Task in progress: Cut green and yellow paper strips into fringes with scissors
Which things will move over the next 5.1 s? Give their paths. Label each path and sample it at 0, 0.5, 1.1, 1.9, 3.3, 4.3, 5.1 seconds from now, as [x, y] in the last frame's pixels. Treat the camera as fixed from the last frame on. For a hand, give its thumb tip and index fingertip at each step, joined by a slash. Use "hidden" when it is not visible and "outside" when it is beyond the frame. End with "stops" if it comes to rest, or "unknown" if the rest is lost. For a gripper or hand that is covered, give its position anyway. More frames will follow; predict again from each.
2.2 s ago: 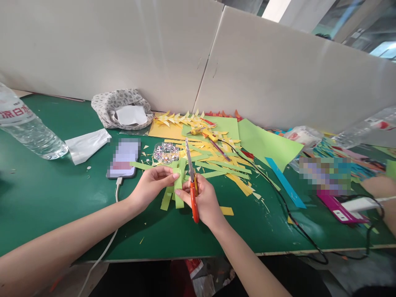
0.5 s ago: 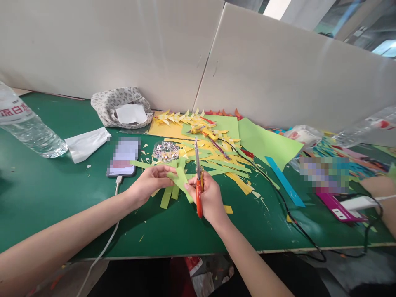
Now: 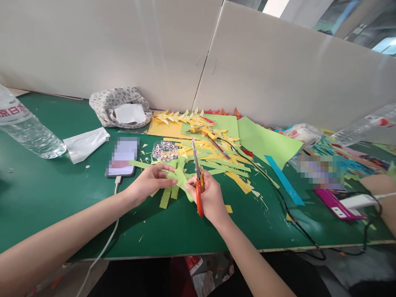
light green paper strip: [182, 181] [183, 181] [182, 181] [182, 181] [182, 185] [178, 174] [174, 169]
left hand: [178, 181]/[176, 172] [177, 185]/[176, 173] [177, 184]/[175, 173] [177, 184]/[174, 174] [178, 179]/[174, 175] [171, 168]/[167, 167] [181, 181]/[178, 185]

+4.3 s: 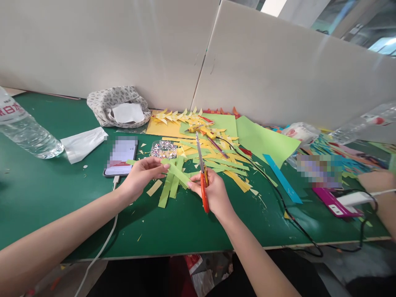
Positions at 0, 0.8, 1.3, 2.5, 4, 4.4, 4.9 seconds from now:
scissors with red and yellow handles: [203, 173] [202, 172] [200, 174] [187, 183] stops
light green paper strip: [176, 172] [172, 168] [173, 170] [166, 164] [170, 168] [170, 168] [177, 180]
left hand: [170, 167]/[165, 166] [179, 180]/[176, 184] [176, 172]/[172, 176] [169, 167]/[167, 169] [172, 169]/[169, 173] [173, 170]/[170, 174] [176, 176]/[176, 179]
right hand: [187, 182]/[196, 179] [179, 185]/[192, 179] [180, 186]/[192, 181] [181, 192]/[194, 185] [179, 191]/[197, 191] [181, 191]/[197, 191] [180, 191]/[195, 187]

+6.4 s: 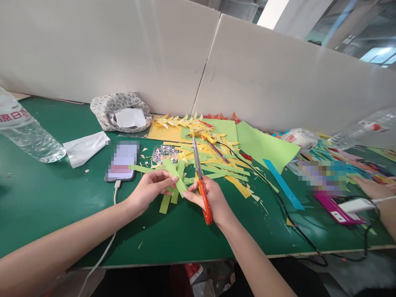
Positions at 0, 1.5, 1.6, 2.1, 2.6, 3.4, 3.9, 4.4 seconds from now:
scissors with red and yellow handles: [200, 180] [191, 189] [192, 188] [200, 183] [199, 182] [206, 175] [213, 167] [207, 168]
light green paper strip: [176, 178] [167, 167] [167, 167] [171, 172] [176, 179] [173, 183] stops
left hand: [178, 177]/[173, 182] [176, 179]/[170, 178] [176, 180]/[171, 177] [179, 184]/[174, 182] [176, 176]/[173, 179] [173, 174]/[170, 172] [163, 173]/[174, 163] [173, 179]/[172, 186]
right hand: [185, 194]/[194, 189] [182, 200]/[198, 193] [182, 200]/[198, 194] [186, 190]/[199, 194] [183, 195]/[193, 192] [195, 186]/[201, 185] [223, 173]/[219, 166] [219, 172]/[214, 167]

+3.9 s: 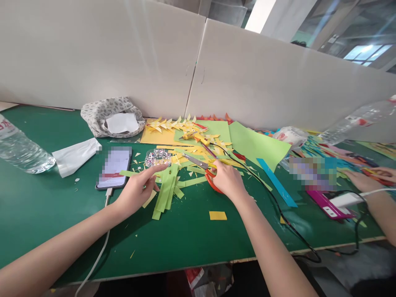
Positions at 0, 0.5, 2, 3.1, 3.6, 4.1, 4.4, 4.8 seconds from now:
scissors with red and yellow handles: [207, 168] [201, 170] [222, 171] [198, 179] [206, 178] [211, 181] [192, 186] [211, 180]
light green paper strip: [166, 190] [166, 190] [176, 176] [176, 180] [188, 171] [191, 174] [173, 189] [189, 177]
left hand: [155, 178]/[166, 167] [164, 184]/[164, 191] [171, 184]/[172, 191] [172, 190]/[169, 194] [159, 172]/[153, 185] [168, 181]/[174, 187] [165, 179]/[170, 173] [166, 183]/[171, 200]
right hand: [217, 174]/[213, 168] [212, 173]/[208, 169] [201, 169]/[208, 173] [176, 188]/[189, 185] [186, 180]/[198, 182] [184, 187]/[198, 187] [169, 201]/[184, 195] [185, 183]/[199, 184]

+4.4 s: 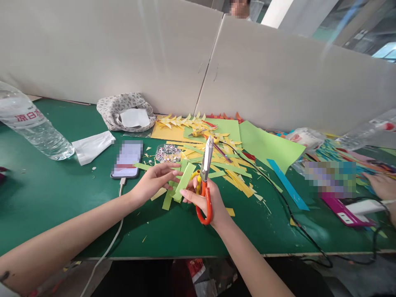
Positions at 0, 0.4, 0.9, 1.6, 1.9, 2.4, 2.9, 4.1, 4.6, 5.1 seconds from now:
scissors with red and yellow handles: [204, 180] [223, 174] [202, 180] [213, 175] [215, 174] [222, 170] [227, 170] [232, 168] [222, 171] [215, 173]
light green paper strip: [184, 181] [200, 171] [183, 181] [181, 198] [182, 198] [186, 186] [191, 177] [190, 174] [187, 185] [181, 196]
left hand: [177, 172]/[181, 167] [178, 175]/[182, 192] [183, 180]/[184, 176] [184, 188]/[186, 202] [184, 186]/[187, 202] [183, 188]/[181, 196] [179, 176]/[178, 180] [167, 161]/[164, 146] [184, 188]/[180, 193] [184, 191]/[181, 196]
right hand: [182, 192]/[195, 188] [197, 176]/[210, 178] [180, 191]/[194, 187] [191, 181]/[205, 180] [193, 180]/[206, 179] [199, 175]/[211, 174] [207, 171]/[218, 174] [207, 172]/[220, 172] [200, 179]/[212, 175] [194, 181]/[206, 178]

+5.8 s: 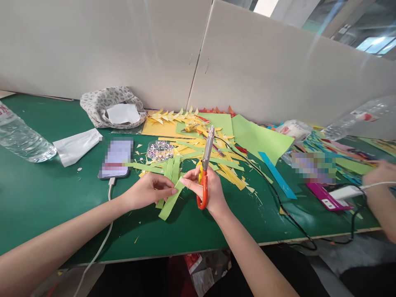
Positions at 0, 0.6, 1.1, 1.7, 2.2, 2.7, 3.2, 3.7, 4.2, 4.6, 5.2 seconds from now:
scissors with red and yellow handles: [204, 169] [205, 169] [236, 159] [227, 163] [228, 164] [225, 164] [234, 162] [220, 165] [211, 167] [208, 168] [205, 170]
light green paper strip: [172, 200] [172, 199] [196, 171] [188, 174] [186, 172] [186, 171] [192, 166] [173, 191] [176, 177] [183, 178] [180, 180]
left hand: [178, 190]/[175, 196] [178, 190]/[175, 196] [174, 187]/[174, 189] [176, 182]/[172, 190] [172, 175]/[172, 177] [172, 175]/[169, 179] [165, 164]/[162, 173] [177, 185]/[184, 199] [176, 181]/[176, 184] [163, 178]/[164, 171] [178, 189]/[176, 191]
right hand: [183, 180]/[195, 174] [183, 179]/[196, 175] [211, 161]/[224, 163] [203, 165]/[216, 166] [203, 165]/[216, 166] [202, 166]/[214, 166] [210, 162]/[221, 165] [195, 173]/[208, 172] [189, 171]/[200, 171] [186, 175]/[199, 173] [182, 177]/[196, 175]

